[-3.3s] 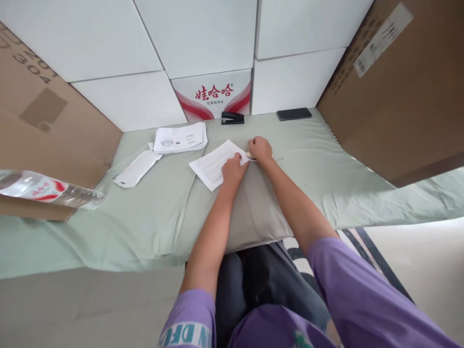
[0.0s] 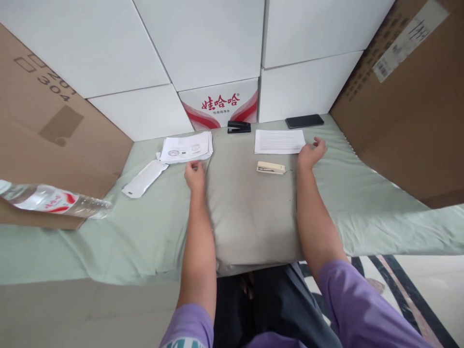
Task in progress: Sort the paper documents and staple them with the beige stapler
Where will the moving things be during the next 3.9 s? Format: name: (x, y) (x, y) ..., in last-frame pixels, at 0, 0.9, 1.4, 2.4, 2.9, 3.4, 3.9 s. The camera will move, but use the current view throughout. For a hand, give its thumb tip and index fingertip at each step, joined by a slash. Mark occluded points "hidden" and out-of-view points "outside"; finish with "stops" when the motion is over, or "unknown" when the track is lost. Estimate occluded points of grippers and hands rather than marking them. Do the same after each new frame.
white document with round stamps: (186, 147) (188, 147) (187, 143) (186, 142) (187, 149) (188, 153) (199, 149)

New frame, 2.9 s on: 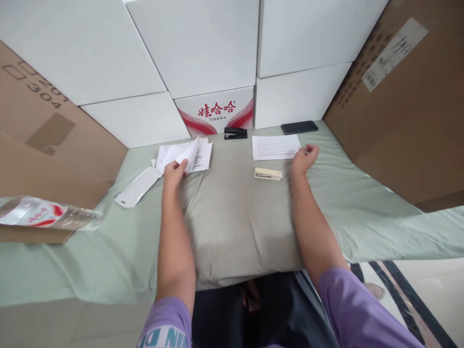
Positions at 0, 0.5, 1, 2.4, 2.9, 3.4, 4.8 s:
white document with round stamps: (183, 156) (185, 159) (196, 156) (184, 154) hidden hidden (231, 182)
left hand: (185, 159)/(183, 167) (178, 172)/(160, 166) (187, 170)/(178, 172) (167, 168)/(165, 165) unknown
right hand: (303, 152)/(306, 147) (303, 152)/(306, 146) (302, 152)/(306, 146) (302, 152)/(305, 146) (302, 152)/(305, 146) (302, 147)/(304, 140) (257, 185)/(253, 178)

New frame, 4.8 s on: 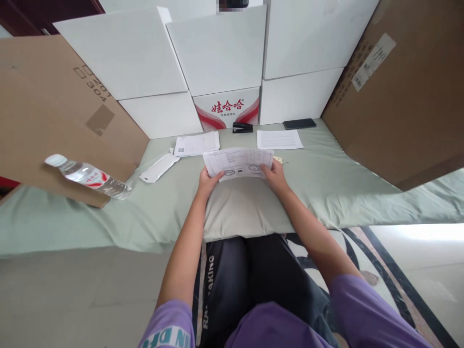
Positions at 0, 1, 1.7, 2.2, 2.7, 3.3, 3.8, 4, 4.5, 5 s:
white document with round stamps: (239, 163) (236, 165) (236, 163) (234, 160) (232, 157) (247, 168) (234, 201) (233, 193) (238, 195) (241, 185)
left hand: (224, 172)/(218, 164) (225, 171)/(224, 165) (224, 173)/(223, 169) (222, 170)/(221, 171) (221, 166)/(220, 170) (220, 175)/(224, 172) (226, 175)/(227, 169) (229, 178)/(230, 176) (228, 182)/(229, 182) (223, 176)/(219, 171)
right hand: (260, 163)/(257, 159) (250, 168)/(250, 161) (253, 164)/(249, 162) (254, 170)/(248, 163) (256, 171)/(252, 167) (276, 151)/(264, 155) (245, 177)/(245, 176) (250, 177)/(250, 178) (258, 174)/(259, 179) (266, 170)/(263, 176)

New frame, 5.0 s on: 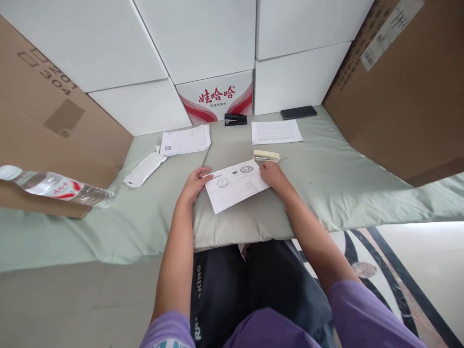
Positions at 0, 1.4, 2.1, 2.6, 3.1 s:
right hand: (263, 167)/(259, 174) (263, 162)/(256, 161) (264, 163)/(257, 160) (269, 161)/(262, 159) (261, 135)/(256, 134)

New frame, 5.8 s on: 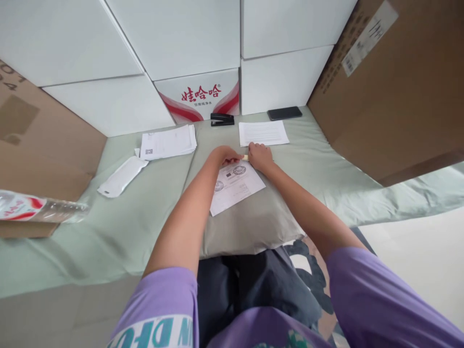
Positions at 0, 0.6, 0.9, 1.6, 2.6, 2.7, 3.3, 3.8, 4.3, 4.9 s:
white document with round stamps: hidden (234, 187) (235, 186) (234, 184) (203, 152) (209, 155) (224, 147) (259, 114) (274, 131) (278, 116)
right hand: (251, 152)/(249, 151) (253, 151)/(250, 152) (255, 150)/(253, 152) (259, 148)/(255, 148) (241, 150)/(240, 154) (232, 159)/(231, 157) (242, 149)/(240, 150) (269, 135)/(269, 140) (280, 139)/(280, 140) (282, 130)/(280, 132)

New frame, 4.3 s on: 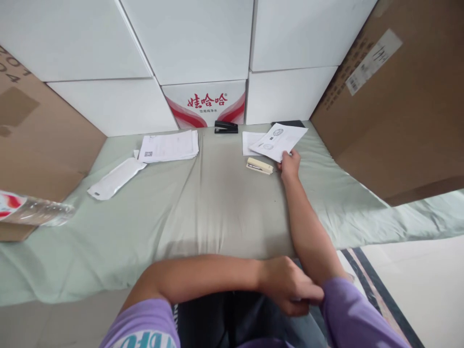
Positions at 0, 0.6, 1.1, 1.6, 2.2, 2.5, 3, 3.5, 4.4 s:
white document with round stamps: (278, 141) (283, 127) (283, 124) (243, 129) (229, 161) (218, 144) (241, 133) (253, 130) (256, 143)
left hand: (306, 308)/(309, 304) (291, 312)/(285, 302) (304, 265)/(297, 262) (230, 155)/(231, 163) (207, 145)/(212, 143) (195, 142)/(197, 138) (223, 155)/(222, 152) (233, 164)/(231, 158) (234, 168)/(234, 166)
right hand: (283, 149)/(284, 151) (286, 140)/(284, 142) (288, 140)/(287, 137) (244, 158)/(246, 152) (255, 163)/(254, 165) (239, 163)/(236, 162) (260, 147)/(264, 149) (261, 146)/(261, 158) (273, 147)/(271, 143)

